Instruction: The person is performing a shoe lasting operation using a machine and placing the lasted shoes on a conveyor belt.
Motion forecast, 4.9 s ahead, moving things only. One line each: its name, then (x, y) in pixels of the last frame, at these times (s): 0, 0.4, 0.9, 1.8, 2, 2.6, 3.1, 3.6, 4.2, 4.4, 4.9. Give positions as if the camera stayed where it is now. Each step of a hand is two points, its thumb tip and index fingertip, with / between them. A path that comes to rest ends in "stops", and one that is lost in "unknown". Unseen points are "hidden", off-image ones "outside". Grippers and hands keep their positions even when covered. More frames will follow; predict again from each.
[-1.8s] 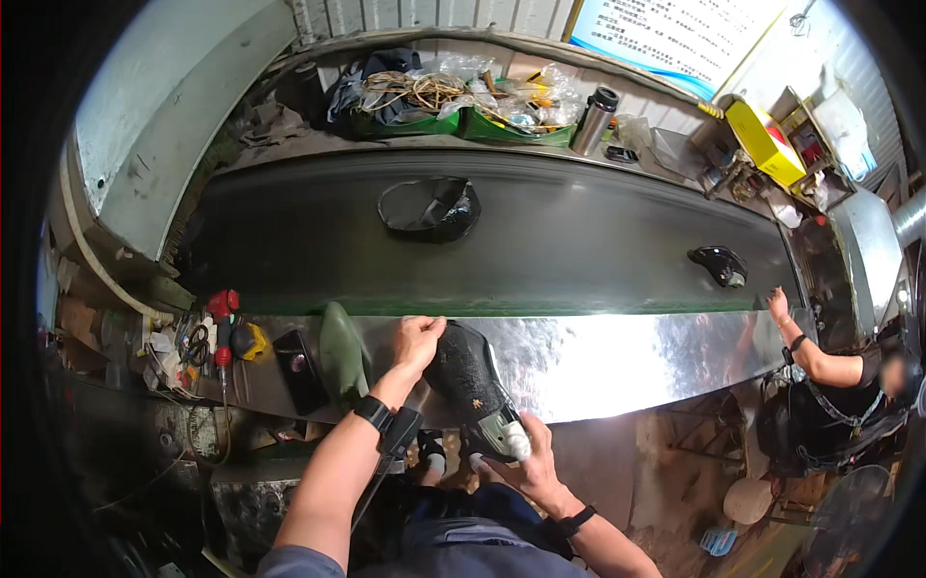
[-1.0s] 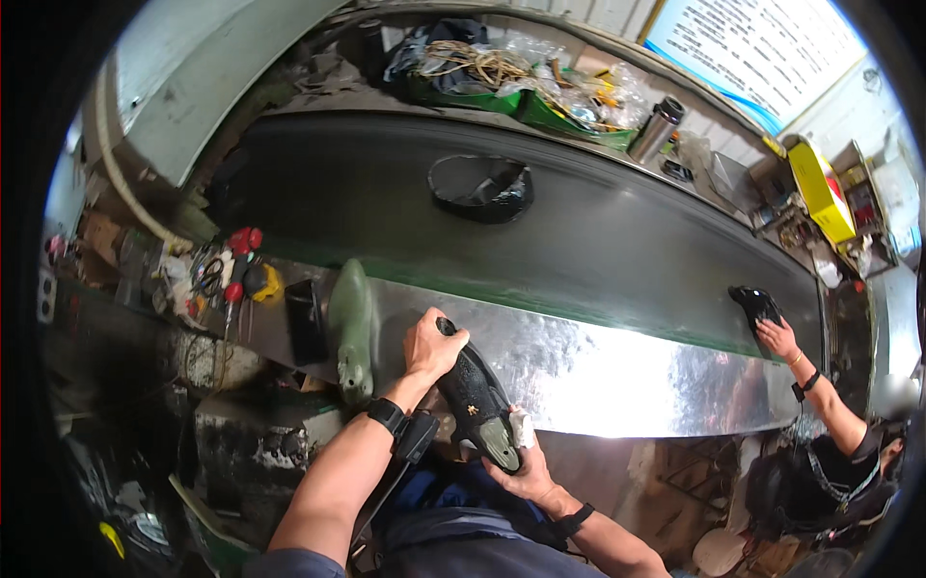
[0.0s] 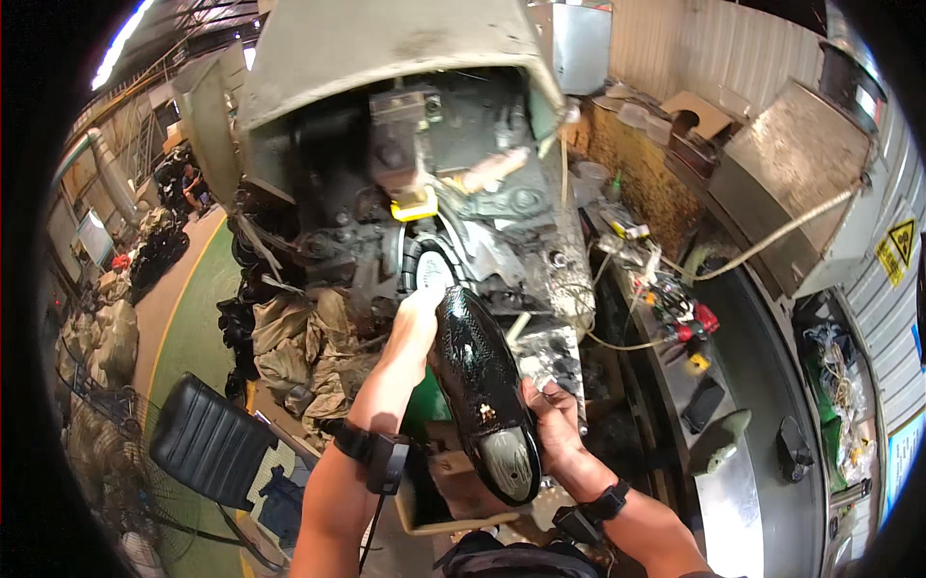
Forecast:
black patent loafer on green last: (482, 390) (427, 321) (433, 298) (442, 319) (442, 317) (439, 303) (439, 304) (444, 326) stops
left hand: (440, 284)/(454, 291) (404, 321)/(435, 322) (413, 310)/(435, 312) (414, 329)/(436, 327) (414, 324)/(438, 323) (417, 330)/(446, 321) (416, 329)/(446, 320) (343, 401)/(338, 389) (445, 455)/(441, 428) (410, 467)/(399, 441) (280, 381)/(329, 351)
right hand: (528, 381)/(522, 389) (475, 329)/(470, 326) (478, 311)/(476, 312) (477, 308)/(469, 307) (479, 308)/(469, 306) (482, 325)/(461, 321) (485, 328)/(465, 322) (594, 370)/(596, 375) (593, 379)/(591, 382) (567, 382)/(566, 383) (468, 514)/(493, 431)

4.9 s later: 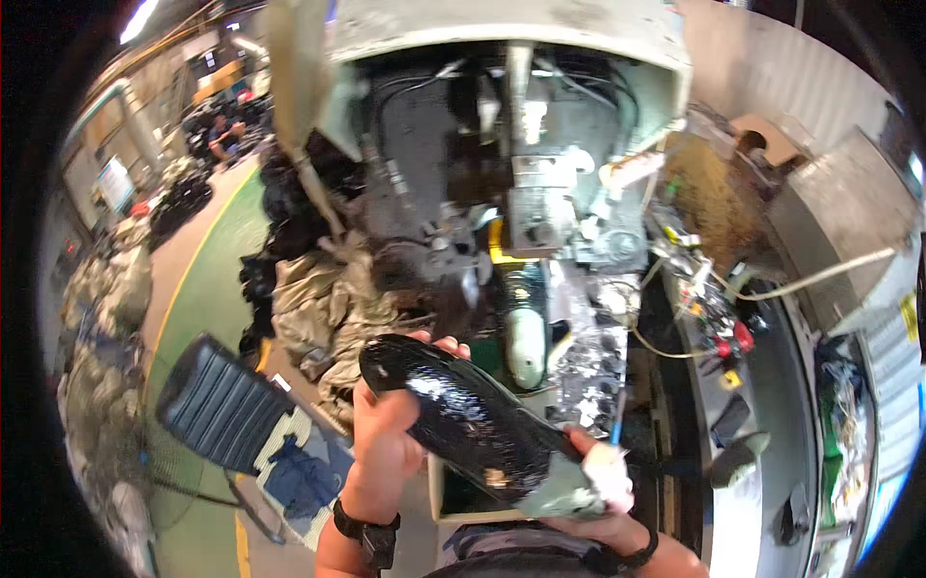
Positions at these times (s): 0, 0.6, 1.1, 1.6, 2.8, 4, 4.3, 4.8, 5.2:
black lasted shoe with white insole: (477, 426) (716, 493) (753, 537) outside hidden hidden hidden hidden hidden
black leather shoe upper: (791, 514) (791, 514) (791, 514) (791, 514) (766, 557) (799, 517) (778, 522) (795, 519) (797, 513)
green shoe last: (738, 460) (738, 460) (738, 460) (734, 452) (730, 451) (774, 485) (786, 494) stops
left hand: (358, 376)/(417, 340) (726, 426)/(748, 440) (767, 479)/(759, 491) (728, 463)/(741, 437) (726, 470)/(738, 441) (841, 496)/(833, 514) (818, 504)/(808, 517) (828, 491)/(817, 511) (814, 521)/(798, 527)
right hand: (536, 515)/(577, 434) (714, 542)/(686, 510) (730, 575)/(721, 560) unknown

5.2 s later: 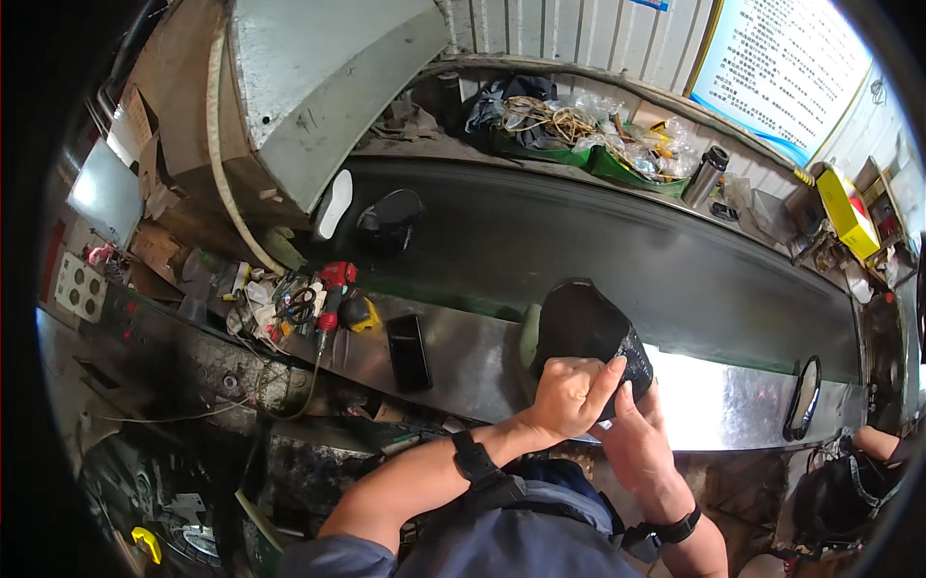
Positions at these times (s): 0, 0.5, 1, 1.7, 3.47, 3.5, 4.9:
black leather shoe upper: (590, 341) (626, 372) (644, 419) (633, 399) (703, 392) stops
black leather shoe upper: (389, 221) (389, 221) (430, 213) (431, 262) (625, 357) (625, 358) (703, 393)
green shoe last with white insole: (334, 204) (334, 204) (334, 204) (334, 204) (359, 211) (358, 211) (623, 360)
left hand: (615, 358)/(600, 383) (495, 264)/(479, 247) (384, 252)/(399, 254) (374, 310)/(409, 295) (363, 245)/(343, 233) (361, 246)/(341, 231) (686, 470)/(698, 443)
right hand: (623, 389)/(623, 363) (677, 417)/(659, 404) (691, 460)/(668, 446) (685, 440)/(663, 425) (607, 430)/(620, 410) (607, 431)/(618, 414) (713, 455)/(715, 424)

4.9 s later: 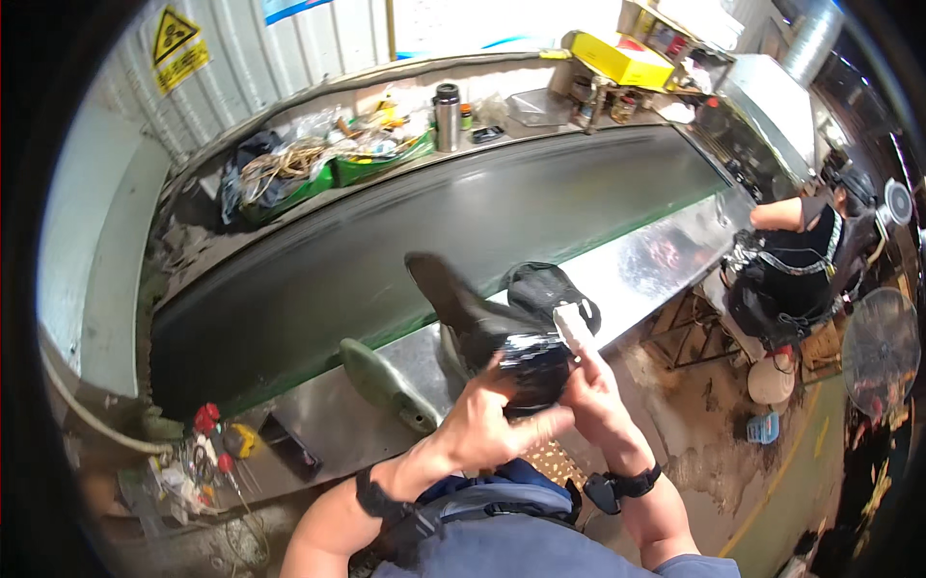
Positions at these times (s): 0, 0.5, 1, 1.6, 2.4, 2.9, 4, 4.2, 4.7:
black leather shoe upper: (495, 332) (402, 444) (415, 435) (398, 424) (464, 333) (490, 336) (496, 365) (515, 346) (478, 368)
green shoe last: (386, 387) (386, 387) (386, 387) (386, 387) (386, 387) (386, 387) (386, 387) (386, 387) (454, 308)
left hand: (542, 409)/(537, 376) (377, 408)/(390, 409) (348, 373)/(401, 382) (338, 396)/(380, 394) (470, 392)/(458, 403) (477, 374)/(467, 336) (356, 308)/(359, 294) (391, 328)/(395, 342) (460, 312)/(461, 319)
right hand: (569, 373)/(557, 340) (458, 502)/(469, 465) (456, 477)/(461, 440) (442, 496)/(457, 460) (499, 383)/(494, 340) (561, 381)/(537, 354) (576, 424)/(564, 356) (607, 390)/(579, 357) (502, 444)/(504, 426)

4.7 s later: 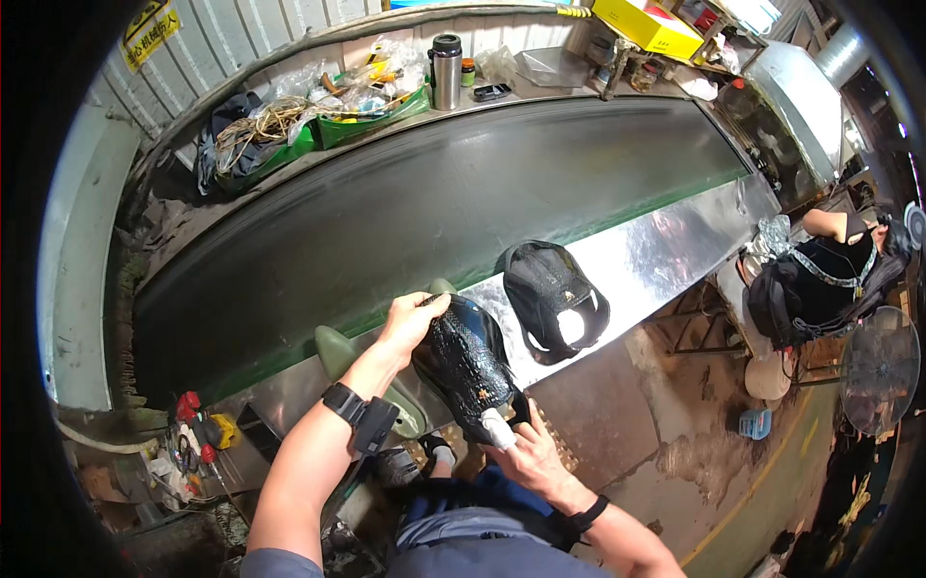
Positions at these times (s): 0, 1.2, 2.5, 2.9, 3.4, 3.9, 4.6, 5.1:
black leather shoe upper: (467, 364) (389, 439) hidden hidden outside hidden outside outside
green shoe last: (443, 292) (461, 472) outside outside stops
left hand: (449, 299)/(450, 306) (360, 354)/(343, 352) outside outside outside outside outside outside
right hand: (491, 447)/(493, 430) (471, 431)/(465, 386) outside outside outside outside (358, 517)/(360, 515) (332, 526)/(330, 516)

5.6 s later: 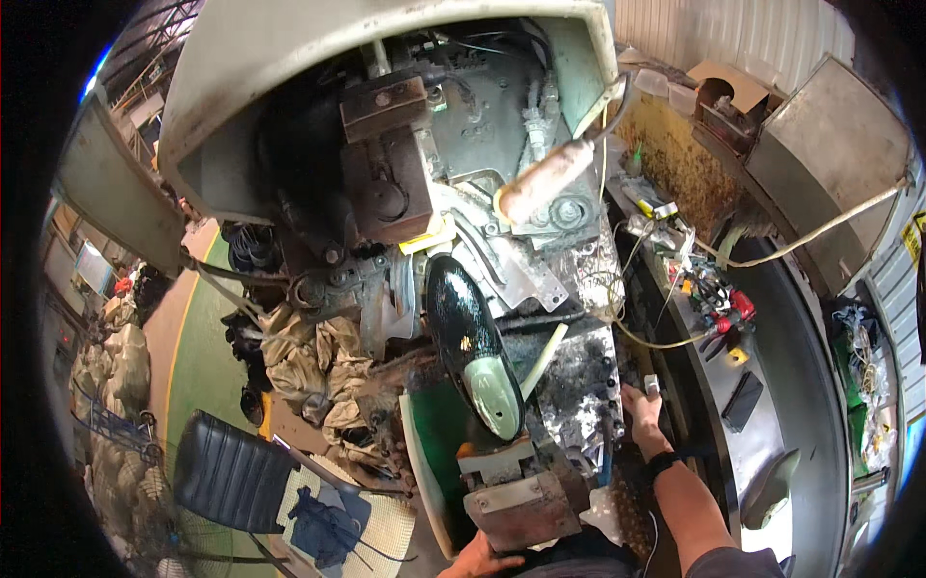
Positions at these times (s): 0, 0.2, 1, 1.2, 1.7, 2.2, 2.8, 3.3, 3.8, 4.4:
black patent loafer on green last: hidden hidden (359, 538) outside (808, 512) (813, 576) hidden hidden hidden hidden
black leather shoe upper: (462, 325) (462, 325) (462, 325) (462, 325) (462, 325) (462, 325) (462, 325) (462, 325) (399, 313) (768, 447)
green shoe last: (491, 392) (491, 392) (491, 392) (491, 392) (491, 392) (491, 392) (491, 392) (491, 392) (410, 357) (792, 442)
left hand: (517, 554)/(504, 525) (525, 543)/(497, 515) (282, 481)/(304, 468) (353, 456)/(390, 444) (737, 422)/(735, 422) (762, 502)/(759, 498) (741, 476)/(739, 473) (658, 371)/(653, 359) (434, 364)/(392, 341) (743, 445)/(742, 435)
right hand: (626, 386)/(632, 384) (627, 395)/(631, 390) outside/(513, 525) outside/(566, 542) (755, 546)/(795, 508) outside (745, 547)/(739, 559) (744, 548)/(739, 553) (742, 548)/(733, 556) (800, 499)/(810, 473)

